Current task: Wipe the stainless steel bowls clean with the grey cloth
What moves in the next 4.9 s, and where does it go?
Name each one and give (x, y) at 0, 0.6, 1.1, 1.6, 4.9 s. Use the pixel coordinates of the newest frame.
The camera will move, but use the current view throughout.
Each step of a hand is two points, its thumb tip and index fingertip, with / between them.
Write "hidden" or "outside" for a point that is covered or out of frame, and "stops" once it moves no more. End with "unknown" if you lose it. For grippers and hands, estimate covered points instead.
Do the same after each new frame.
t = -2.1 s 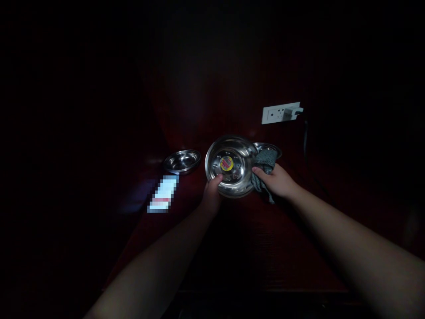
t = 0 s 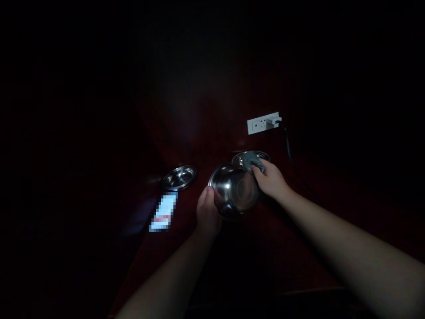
stainless steel bowl with sticker: (233, 191) (238, 199) (240, 202) (243, 206) (227, 194)
grey cloth: (251, 161) (243, 167) (239, 168) (232, 176) (252, 190)
left hand: (210, 185)/(218, 190) (210, 186)/(220, 190) (212, 186)/(222, 192) (214, 186)/(225, 190) (200, 184)/(210, 181)
right hand: (252, 166)/(249, 167) (246, 172)/(245, 178) (243, 176)/(236, 175) (238, 184)/(228, 175) (249, 195)/(255, 199)

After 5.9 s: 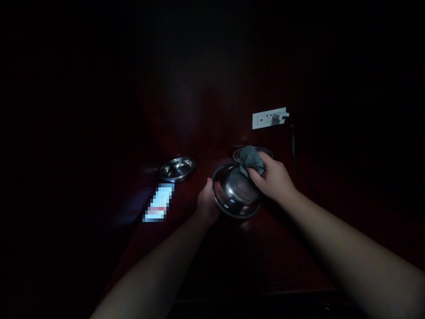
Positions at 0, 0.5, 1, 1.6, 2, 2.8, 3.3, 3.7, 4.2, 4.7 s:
stainless steel bowl with sticker: (230, 187) (234, 193) (230, 193) (233, 195) (234, 195) (235, 193) (235, 193) (237, 194) (245, 205) (245, 209)
grey cloth: (251, 160) (235, 171) (226, 181) (228, 180) (229, 177) (237, 172) (241, 170) (242, 170) (235, 176) (228, 194)
right hand: (250, 170)/(248, 160) (244, 182)/(232, 167) (234, 201)/(221, 173) (232, 195)/(221, 172) (232, 192)/(224, 170) (236, 183)/(233, 167) (239, 179)/(237, 166) (240, 178)/(236, 166) (238, 182)/(229, 174) (235, 202)/(220, 194)

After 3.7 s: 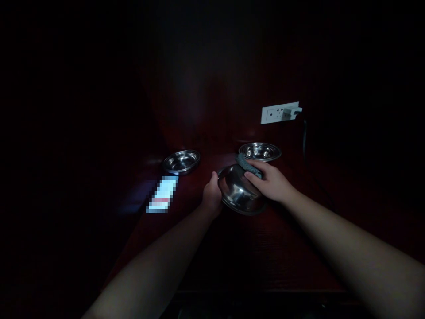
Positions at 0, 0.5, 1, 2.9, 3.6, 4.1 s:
stainless steel bowl with sticker: (242, 190) (249, 201) (249, 205) (241, 187) (229, 181) hidden
grey cloth: (248, 166) (241, 171) (233, 189) (256, 167) (259, 190) (249, 188)
left hand: (215, 172)/(228, 175) (221, 174)/(234, 179) (213, 173)/(238, 176) (212, 171)/(220, 175) (203, 169)/(213, 171) unknown
right hand: (246, 173)/(242, 161) (244, 177)/(234, 169) (240, 197)/(225, 188) (258, 167)/(253, 172) (251, 181)/(263, 190) (245, 185)/(255, 193)

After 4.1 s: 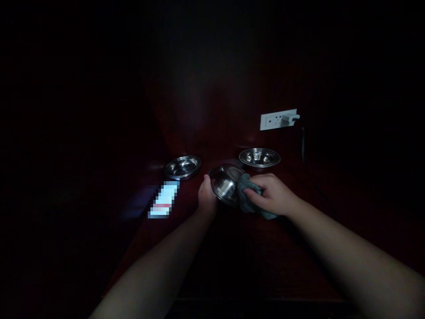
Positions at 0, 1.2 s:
grey cloth: (249, 193) (232, 183)
right hand: (245, 191)/(255, 199) (240, 193)/(226, 182)

